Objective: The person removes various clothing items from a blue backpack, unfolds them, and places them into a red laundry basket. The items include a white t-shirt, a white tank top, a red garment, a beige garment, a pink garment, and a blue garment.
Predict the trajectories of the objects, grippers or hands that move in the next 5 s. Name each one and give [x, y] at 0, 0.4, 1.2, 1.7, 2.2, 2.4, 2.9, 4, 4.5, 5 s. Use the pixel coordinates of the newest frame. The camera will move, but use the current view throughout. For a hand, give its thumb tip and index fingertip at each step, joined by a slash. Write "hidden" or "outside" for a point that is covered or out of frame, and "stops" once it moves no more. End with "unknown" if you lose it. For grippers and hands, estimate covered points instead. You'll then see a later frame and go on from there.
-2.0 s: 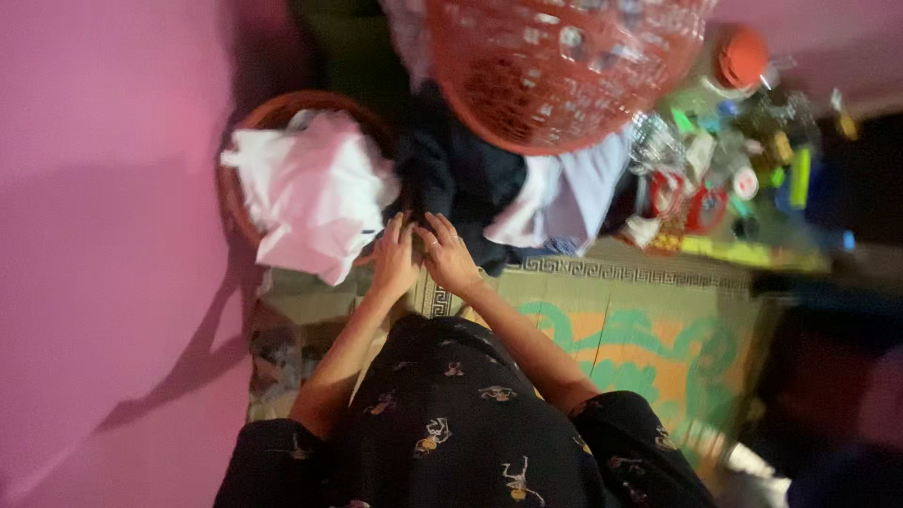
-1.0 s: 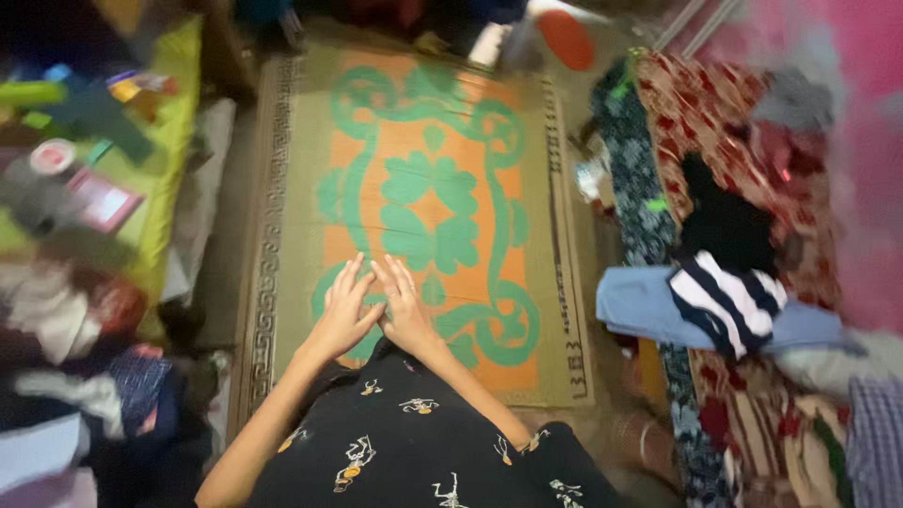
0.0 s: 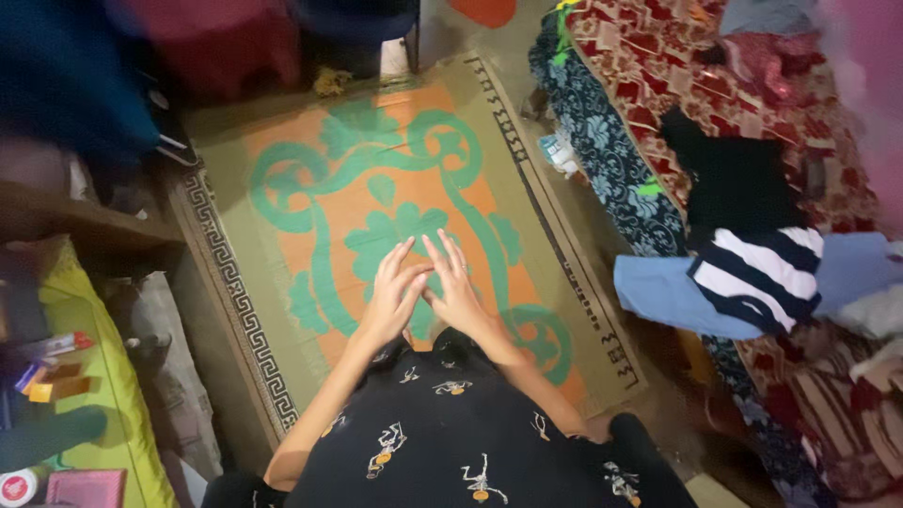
left hand: [420, 278]/[429, 264] [420, 135]/[426, 130] outside outside outside outside outside outside outside outside
right hand: [422, 288]/[428, 237] [424, 161]/[425, 107] outside outside outside outside outside outside outside outside

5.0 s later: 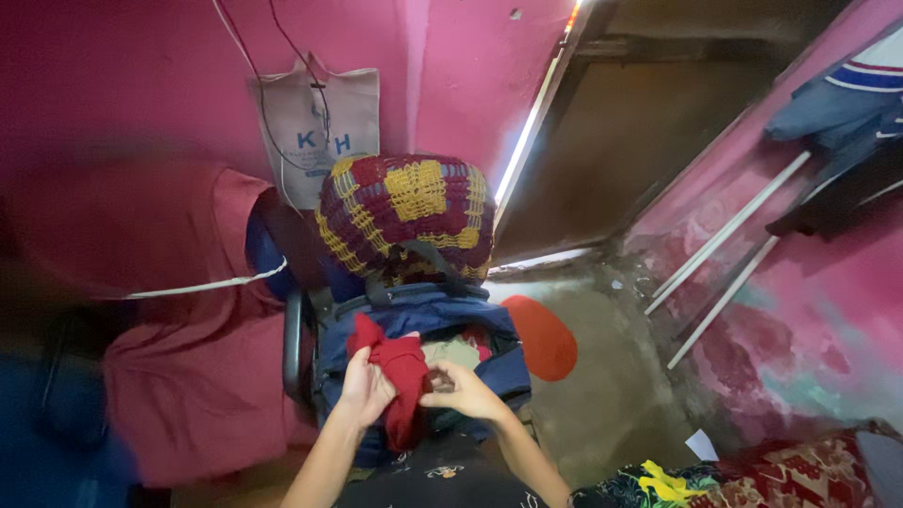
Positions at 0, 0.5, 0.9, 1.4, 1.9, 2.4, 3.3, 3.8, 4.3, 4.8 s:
red garment: [399, 370] [424, 392] [425, 369] [422, 385] [404, 392] [381, 362] outside outside outside outside
left hand: [375, 346]/[409, 339] [371, 369]/[411, 381] [365, 369]/[389, 365] [363, 407]/[345, 376] [329, 376]/[318, 368] [291, 387]/[280, 373] outside outside outside unknown
right hand: [428, 398]/[423, 370] [447, 352]/[443, 351] [471, 332]/[460, 340] [481, 322]/[477, 323] [455, 353]/[466, 355] [453, 322]/[453, 313] outside outside outside unknown

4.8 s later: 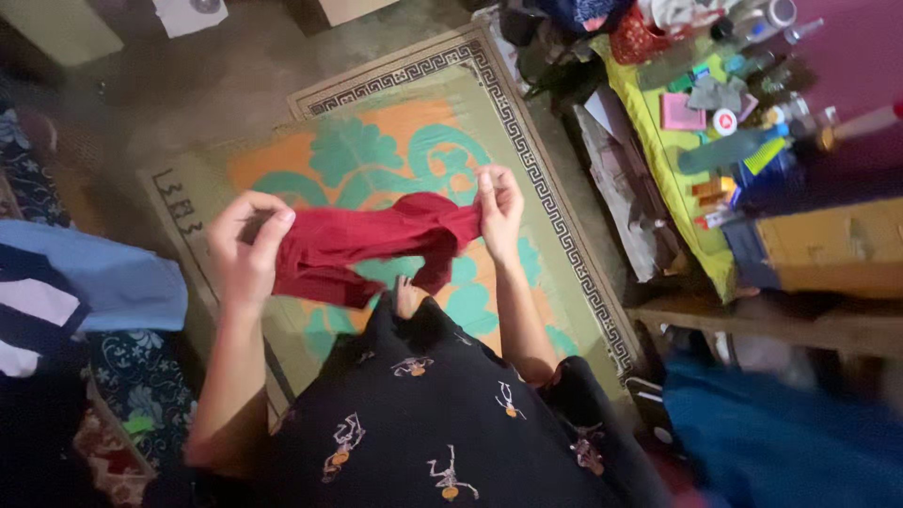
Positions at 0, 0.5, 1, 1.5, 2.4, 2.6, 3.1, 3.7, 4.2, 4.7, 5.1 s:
red garment: [378, 240] [382, 124] [437, 23] outside outside outside outside outside outside hidden hidden
left hand: [287, 212]/[285, 220] [226, 43]/[212, 34] outside outside outside outside outside outside outside outside [605, 78]/[643, 110]
right hand: [476, 180]/[472, 173] [442, 14]/outside outside outside outside outside outside outside outside outside [593, 85]/[612, 105]

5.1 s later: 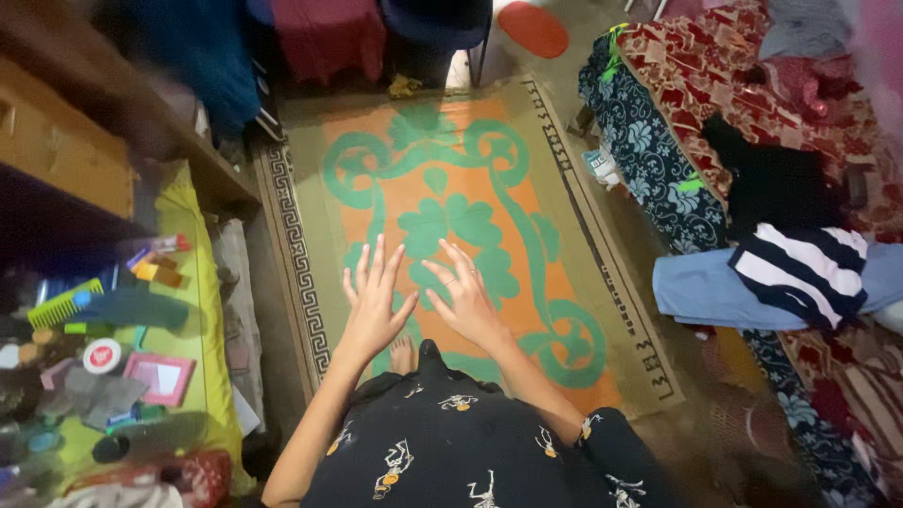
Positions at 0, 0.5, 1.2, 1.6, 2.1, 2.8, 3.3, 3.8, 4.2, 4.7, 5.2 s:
left hand: [417, 299]/[401, 249] [441, 170]/[428, 123] outside outside outside outside outside outside outside outside outside
right hand: [431, 293]/[427, 261] [454, 157]/[452, 126] [504, 16]/[502, 12] outside outside outside outside outside outside outside outside

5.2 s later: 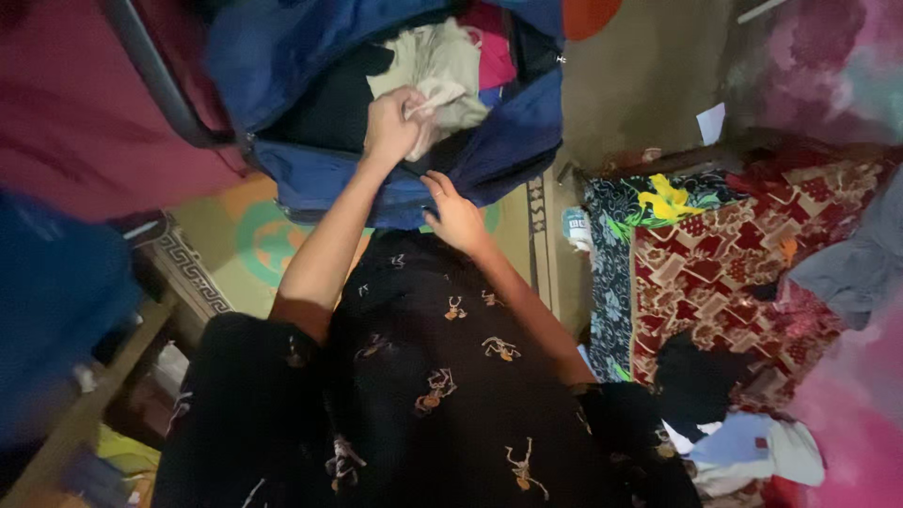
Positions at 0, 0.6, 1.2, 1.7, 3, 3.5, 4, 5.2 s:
beige garment with straps: [435, 78] [344, 312] [388, 414] [615, 490] outside outside outside outside
left hand: [428, 112]/[421, 104] [332, 311]/[330, 290] [200, 445]/[199, 417] [571, 472]/outside outside outside outside outside
right hand: [425, 213]/[423, 176] [419, 165]/[422, 128] [611, 244]/[618, 222] [625, 434]/[594, 424] outside outside outside outside

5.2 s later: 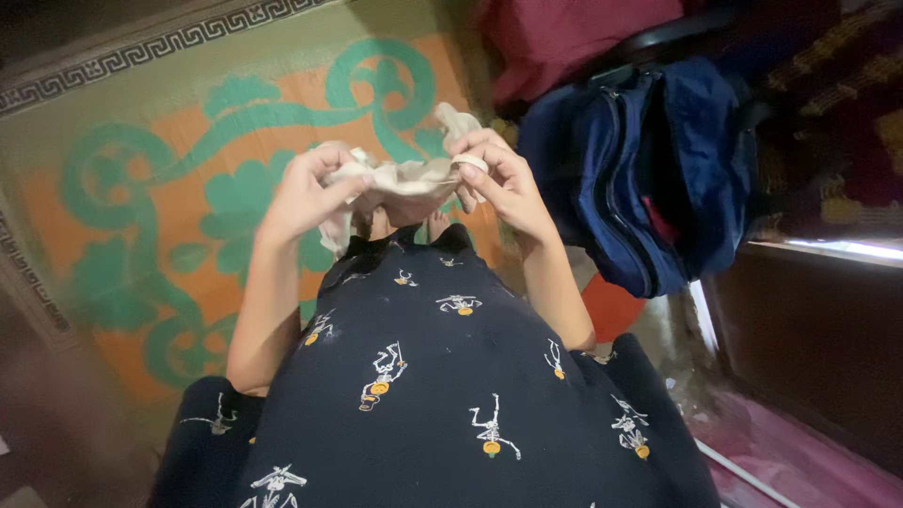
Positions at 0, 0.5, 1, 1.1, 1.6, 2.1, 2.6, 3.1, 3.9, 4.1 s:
beige garment with straps: [402, 188] [370, 161] [337, 151] [338, 158] [356, 220] [280, 256] [158, 305] outside outside outside
left hand: [368, 181]/[358, 181] [314, 125]/[284, 138] [272, 129]/[248, 148] [300, 143]/[275, 152] [379, 280]/[336, 259] [181, 381]/[161, 357] [72, 474]/[60, 454] outside outside outside
right hand: [468, 171]/[461, 178] [504, 154]/[507, 166] [757, 150]/[745, 182] [691, 147]/[692, 167] [390, 208]/[354, 188] [340, 100]/[337, 105] [160, 51]/[188, 68] outside outside outside

